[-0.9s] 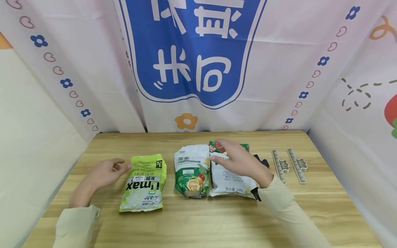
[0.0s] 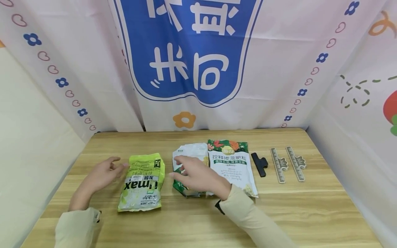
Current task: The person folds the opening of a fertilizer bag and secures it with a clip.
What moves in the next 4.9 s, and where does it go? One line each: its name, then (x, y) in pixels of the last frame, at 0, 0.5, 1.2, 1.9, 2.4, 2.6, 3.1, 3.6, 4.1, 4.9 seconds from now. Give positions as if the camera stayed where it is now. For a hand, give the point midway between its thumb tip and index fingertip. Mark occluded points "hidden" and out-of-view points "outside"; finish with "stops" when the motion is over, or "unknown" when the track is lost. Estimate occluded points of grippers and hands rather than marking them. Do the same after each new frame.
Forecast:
lime-green Umax fertilizer bag: (143, 183) (143, 183) (142, 182) (140, 183) (139, 182) (139, 180) (140, 177) (152, 180) (174, 185) (203, 190)
left hand: (119, 161) (123, 168) (126, 176) (130, 177) (131, 172) (132, 171) (132, 167) (133, 171) (155, 178) (187, 185)
right hand: (166, 168) (149, 190) (143, 180) (152, 178) (150, 176) (151, 174) (153, 171) (165, 172) (186, 179) (210, 186)

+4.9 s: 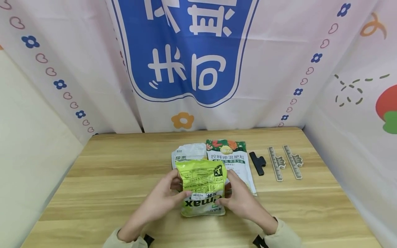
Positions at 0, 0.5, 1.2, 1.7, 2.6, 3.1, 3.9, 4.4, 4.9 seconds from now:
lime-green Umax fertilizer bag: (203, 189) (205, 194) (206, 195) (206, 195) (205, 197) (207, 197) stops
left hand: (186, 185) (187, 192) (187, 181) (187, 183) (191, 174) (207, 175) (208, 171) (207, 172) (204, 173)
right hand: (210, 185) (207, 190) (210, 185) (223, 186) (214, 183) (215, 183) (218, 181) (216, 181) (219, 177)

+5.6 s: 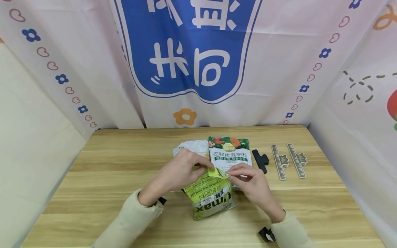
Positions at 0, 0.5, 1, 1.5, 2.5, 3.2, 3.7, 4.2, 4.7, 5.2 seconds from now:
right hand: (222, 176) (222, 180) (220, 172) (217, 175) (218, 181) (219, 182) (216, 184) (216, 179) stops

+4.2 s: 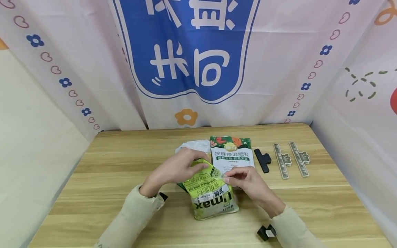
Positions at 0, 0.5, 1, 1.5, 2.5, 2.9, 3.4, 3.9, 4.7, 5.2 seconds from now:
right hand: (218, 178) (221, 180) (220, 179) (219, 179) (225, 175) (242, 159) (256, 150) (259, 149) (259, 149) (261, 155)

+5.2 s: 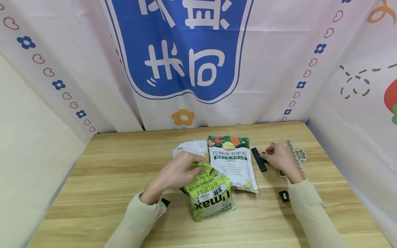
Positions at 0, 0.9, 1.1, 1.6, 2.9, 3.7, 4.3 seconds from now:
black plastic bag clip: (260, 159) (259, 160) (259, 160) (259, 160) (260, 153) (244, 153) (231, 157)
right hand: (258, 154) (257, 159) (257, 158) (256, 156) (256, 150) (241, 151) (231, 158)

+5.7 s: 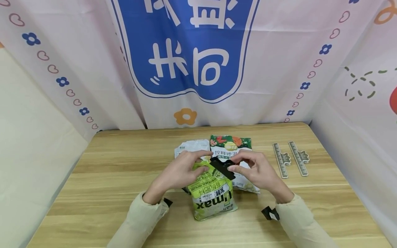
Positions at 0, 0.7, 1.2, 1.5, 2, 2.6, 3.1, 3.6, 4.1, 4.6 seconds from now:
right hand: (223, 166) (218, 168) (218, 168) (217, 168) (218, 168) (216, 167) (216, 168) (214, 172) (214, 177) (214, 186)

